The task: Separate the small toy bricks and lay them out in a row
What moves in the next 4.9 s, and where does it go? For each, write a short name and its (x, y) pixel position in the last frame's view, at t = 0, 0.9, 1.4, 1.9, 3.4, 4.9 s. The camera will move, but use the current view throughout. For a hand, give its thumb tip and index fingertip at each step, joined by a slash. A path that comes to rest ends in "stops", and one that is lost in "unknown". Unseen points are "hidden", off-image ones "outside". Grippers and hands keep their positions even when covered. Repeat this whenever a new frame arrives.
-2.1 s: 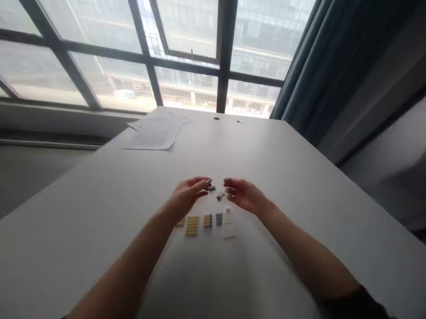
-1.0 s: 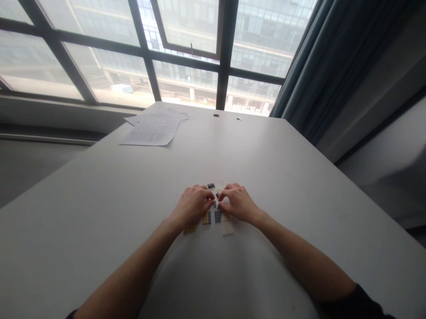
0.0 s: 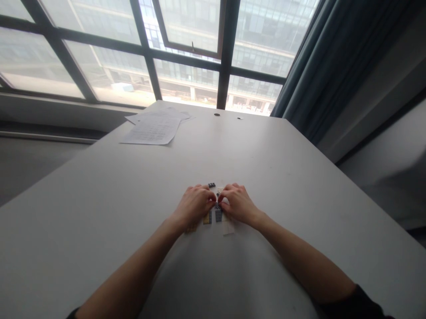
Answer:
thin dark gray piece: (219, 195) (219, 195) (219, 195) (219, 195) (209, 197) (209, 196)
small white brick: hidden hidden hidden (224, 191) (225, 199) (227, 202)
left hand: (214, 201)/(216, 203) (214, 202)/(217, 204) (215, 200)/(215, 200) (214, 197)/(216, 199) (208, 197)/(208, 199) (208, 195)/(207, 198)
right hand: (221, 203)/(218, 203) (220, 203)/(218, 202) (222, 196)/(221, 195) (228, 191)/(225, 191) (230, 201)/(227, 197) (220, 183)/(219, 186)

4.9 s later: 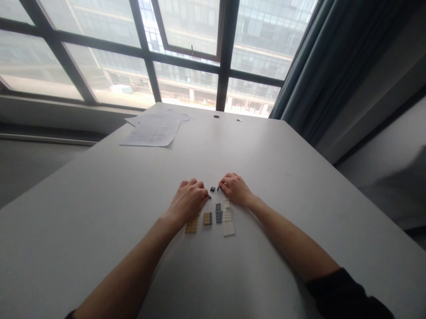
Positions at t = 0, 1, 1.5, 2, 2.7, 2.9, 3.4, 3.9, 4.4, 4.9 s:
left hand: (208, 196)/(207, 199) (208, 196)/(206, 199) (209, 196)/(207, 200) (209, 196)/(207, 200) (212, 198)/(211, 202) (213, 199)/(211, 203) (209, 192)/(207, 193) (207, 187)/(205, 189) (204, 186)/(203, 188) (164, 201)/(164, 203)
right hand: (220, 184)/(219, 187) (219, 190)/(215, 192) (221, 190)/(219, 188) (227, 188)/(220, 191) (222, 196)/(217, 198) (221, 198)/(216, 199) (217, 189)/(215, 185) (220, 184)/(216, 183) (221, 184)/(219, 186) (219, 195)/(213, 197)

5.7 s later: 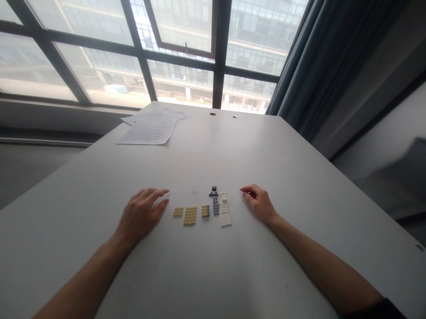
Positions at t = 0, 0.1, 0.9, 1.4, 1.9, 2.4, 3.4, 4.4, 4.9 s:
gray studded plate: (216, 210) (216, 210) (216, 210) (216, 210) (216, 208) (249, 198) (269, 201) stops
smooth white tile: (226, 220) (226, 220) (245, 219) (272, 213) stops
small white brick: (224, 197) (224, 197) (224, 197) (224, 197) (224, 197) (224, 197) (224, 197) (274, 189) (272, 192)
right hand: (244, 194)/(241, 192) (243, 195)/(238, 193) (244, 240)/(240, 225) (271, 225)/(267, 214) (206, 234)/(211, 215) (245, 214)/(245, 207) (234, 202)/(227, 197) (275, 192)/(271, 192) (244, 196)/(235, 193)

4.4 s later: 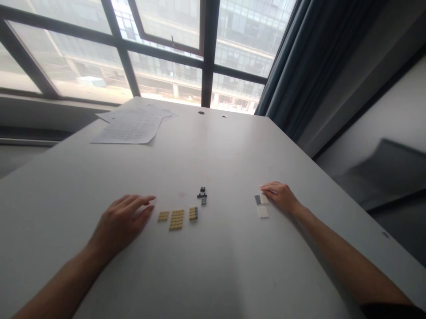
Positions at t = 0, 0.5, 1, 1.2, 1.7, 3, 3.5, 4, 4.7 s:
small gray brick: (204, 201) (204, 201) (204, 202) (204, 202) (252, 194) stops
small black square brick: (203, 190) (203, 190) (203, 190) (203, 190) (203, 190) (203, 190) (203, 190) (203, 189) (249, 183)
thin dark gray piece: (201, 196) (201, 196) (200, 196) (206, 196) (244, 189) (251, 188) stops
left hand: (151, 208)/(155, 201) (152, 208)/(156, 201) (152, 208)/(155, 202) (152, 208)/(155, 201) (152, 207)/(155, 201) (256, 207)/(252, 198) (255, 208)/(254, 200) (200, 186)/(204, 188) (247, 180)/(249, 181)
right hand: (264, 191)/(260, 191) (233, 196)/(224, 194) (204, 201)/(198, 204) (210, 200)/(204, 203) (249, 192)/(243, 194) (258, 193)/(254, 192) (257, 194)/(253, 194) (256, 190)/(253, 188) (273, 192)/(269, 191)

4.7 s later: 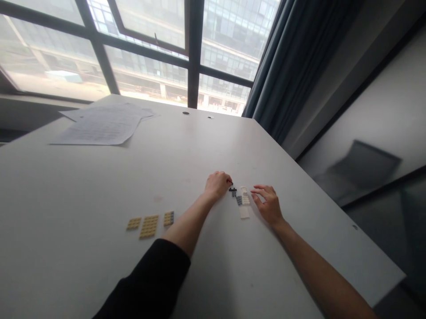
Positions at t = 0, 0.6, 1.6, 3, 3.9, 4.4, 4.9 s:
large tan plate: (149, 227) (149, 227) (191, 215) (219, 207) (219, 207) (219, 205) (104, 237)
tan and gray brick: (169, 218) (169, 218) (207, 210) (228, 206) (228, 206) (225, 202) hidden
gray studded plate: (239, 200) (239, 200) (239, 200) (239, 200) (239, 200) (193, 210) (119, 225)
left hand: (230, 182)/(232, 183) (128, 227)/(138, 199) (189, 256)/(197, 215) outside/(77, 200) (151, 312)/(171, 253) (141, 263)/(142, 220) (125, 251)/(116, 204)
right hand: (254, 193)/(250, 192) (194, 256)/(191, 226) (206, 251)/(205, 211) (254, 258)/(244, 189) (204, 305)/(190, 251) (222, 220)/(220, 187) (115, 245)/(119, 199)

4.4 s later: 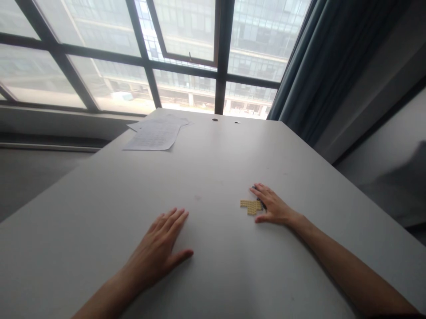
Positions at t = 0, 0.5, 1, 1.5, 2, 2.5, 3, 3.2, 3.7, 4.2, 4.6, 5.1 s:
large tan plate: (252, 207) (164, 224) (153, 222) (144, 220) (142, 215) (135, 217) (135, 217) (135, 217) (130, 212) (178, 202) (210, 196) (209, 192)
gray studded plate: (227, 212) (173, 216) (163, 209) (154, 205) (155, 200) (155, 200) (155, 200) (155, 200) (155, 200) hidden hidden hidden
smooth white tile: (154, 208) (154, 208) (154, 208) (154, 208) (154, 208) (154, 208) (154, 208) (154, 208) (154, 208) (198, 201) (224, 197) hidden
left hand: (189, 251)/(189, 214) (176, 238)/(169, 199) (163, 219)/(166, 200) (159, 220)/(159, 195) (146, 200)/(141, 188) (139, 246)/(137, 176) (206, 297)/(220, 234) (206, 298)/(220, 234) (144, 209)/(137, 190) (209, 200)/(208, 183) (205, 203)/(206, 183) (204, 197)/(203, 184)
right hand: (255, 223)/(251, 190) (173, 232)/(173, 194) (165, 224)/(169, 197) (172, 207)/(172, 194) (180, 201)/(180, 188) (314, 229)/(281, 188) (260, 306)/(240, 241) (259, 304)/(239, 244) (243, 254)/(236, 240) (211, 221)/(218, 186) unknown

